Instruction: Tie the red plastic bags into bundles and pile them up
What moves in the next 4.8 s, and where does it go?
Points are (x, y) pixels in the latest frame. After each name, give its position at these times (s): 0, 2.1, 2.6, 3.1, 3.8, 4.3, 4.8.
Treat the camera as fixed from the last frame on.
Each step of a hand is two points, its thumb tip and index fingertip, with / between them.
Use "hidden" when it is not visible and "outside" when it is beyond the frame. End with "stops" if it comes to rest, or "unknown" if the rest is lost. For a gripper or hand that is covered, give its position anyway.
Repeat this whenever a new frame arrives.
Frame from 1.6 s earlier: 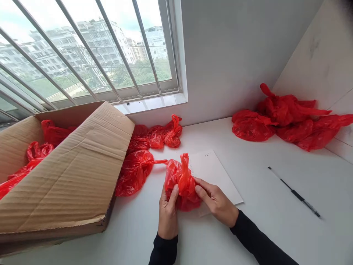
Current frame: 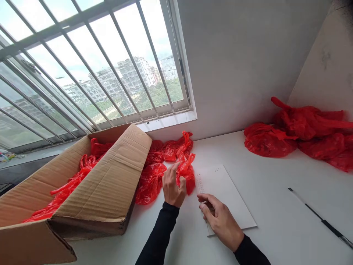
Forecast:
red plastic bag bundle with long loop: hidden hidden (284, 112) (231, 149) (188, 226) (202, 208) (199, 211)
right hand: (201, 202)/(196, 196) (276, 136)/(281, 131) (271, 106)/(272, 108) (262, 121)/(248, 124) (193, 216)/(188, 207) (211, 197)/(209, 193) (209, 196)/(203, 198)

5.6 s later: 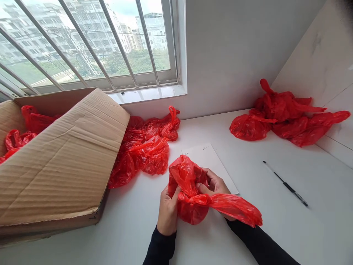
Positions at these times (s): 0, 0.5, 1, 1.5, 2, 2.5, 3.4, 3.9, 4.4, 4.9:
red plastic bag bundle with long loop: (189, 189) (191, 195) (192, 197) (194, 200) (193, 201) (192, 201) (186, 196) (199, 198) (198, 192) (190, 188)
left hand: (185, 188)/(186, 179) (191, 193)/(189, 183) (192, 192)/(191, 186) (193, 193)/(193, 185) (190, 191)/(193, 191) (193, 194)/(194, 187) (184, 191)/(184, 188) (203, 200)/(199, 186) (200, 196)/(201, 197) (187, 185)/(189, 186)
right hand: (196, 184)/(193, 173) (193, 188)/(193, 185) (195, 184)/(196, 186) (201, 176)/(199, 178) (203, 173)/(201, 178) (200, 176)/(198, 180) (189, 198)/(187, 188) (205, 173)/(201, 177) (209, 170)/(201, 169) (196, 185)/(197, 192)

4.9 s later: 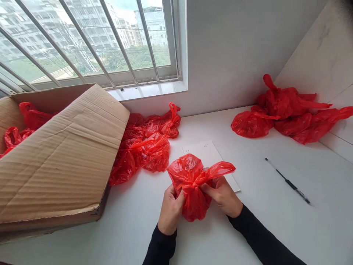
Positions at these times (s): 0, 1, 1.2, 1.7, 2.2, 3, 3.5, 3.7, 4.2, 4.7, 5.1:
red plastic bag bundle with long loop: (191, 185) (184, 178) (184, 179) (186, 177) (183, 179) (186, 186) (188, 179) (186, 177) (189, 179) stops
left hand: (187, 182)/(189, 183) (186, 186)/(185, 179) (186, 186)/(184, 176) (189, 187)/(187, 176) (188, 189)/(188, 184) (182, 184)/(185, 181) (181, 184)/(182, 175) (183, 184)/(183, 175) (183, 185)/(184, 178) (195, 191)/(188, 176) (189, 185)/(191, 180)
right hand: (197, 183)/(198, 189) (200, 177)/(195, 175) (198, 179)/(194, 178) (202, 175)/(198, 176) (198, 179)/(194, 179) (196, 183)/(188, 177) (202, 175)/(195, 170) (198, 183)/(193, 169) (199, 180)/(198, 184) (201, 177)/(197, 178) (201, 176)/(198, 179)

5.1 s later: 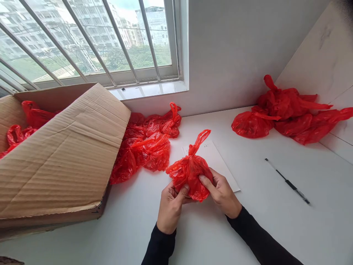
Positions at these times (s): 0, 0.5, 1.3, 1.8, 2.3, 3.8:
red plastic bag bundle with long loop: (190, 176) (188, 176) (179, 177) (177, 173) (174, 172) (177, 142)
left hand: (189, 184)/(191, 180) (185, 183)/(190, 182) (183, 182)/(182, 177) (188, 183)/(185, 173) (165, 178)/(166, 164) (178, 138)/(171, 124)
right hand: (201, 175)/(198, 179) (200, 176)/(197, 182) (195, 184)/(190, 177) (194, 189)/(190, 170) (195, 185)/(187, 186) (204, 170)/(197, 162)

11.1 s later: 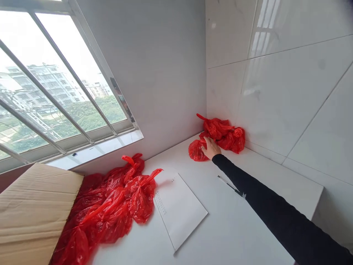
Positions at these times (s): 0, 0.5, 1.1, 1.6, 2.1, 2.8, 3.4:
round red plastic bag bundle: (198, 150) (195, 152) outside outside outside outside outside
right hand: (203, 147)/(204, 138) (196, 147)/(196, 145) outside outside outside/(157, 250) outside outside

